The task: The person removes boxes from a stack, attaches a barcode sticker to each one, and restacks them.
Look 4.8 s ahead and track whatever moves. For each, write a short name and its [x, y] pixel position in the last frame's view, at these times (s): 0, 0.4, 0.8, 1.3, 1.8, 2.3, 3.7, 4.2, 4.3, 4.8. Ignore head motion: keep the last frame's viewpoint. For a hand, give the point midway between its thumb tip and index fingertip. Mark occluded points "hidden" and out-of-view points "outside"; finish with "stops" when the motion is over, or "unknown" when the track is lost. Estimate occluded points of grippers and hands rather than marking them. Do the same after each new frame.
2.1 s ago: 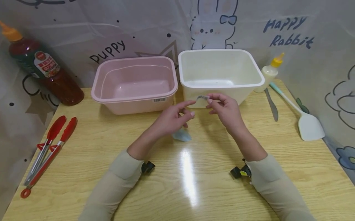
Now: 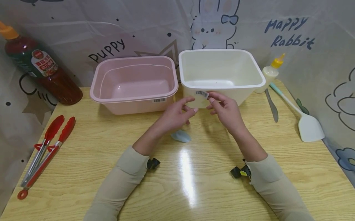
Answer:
left hand: [196, 104] [199, 102] [200, 99] stops

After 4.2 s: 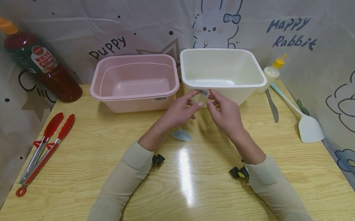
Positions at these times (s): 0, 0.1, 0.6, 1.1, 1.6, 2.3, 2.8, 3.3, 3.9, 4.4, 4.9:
right hand: [208, 95] [208, 95] [209, 96] [206, 97] [204, 98] stops

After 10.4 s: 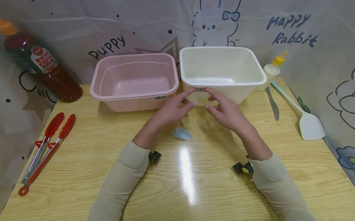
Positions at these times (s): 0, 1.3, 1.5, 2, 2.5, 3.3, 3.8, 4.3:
white plastic box: [222, 74] [222, 74] [222, 74] [222, 74] [222, 74] [222, 74] [228, 62] [224, 35]
pink plastic box: [135, 82] [135, 82] [135, 82] [135, 82] [136, 83] [138, 83] [139, 83] [148, 82]
left hand: [197, 95] [140, 89] [118, 85] [104, 84] [109, 84] [111, 83] [111, 83] [122, 84]
right hand: [203, 97] [244, 74] [253, 68] [247, 72] [246, 65] [252, 59] [267, 45] [269, 18]

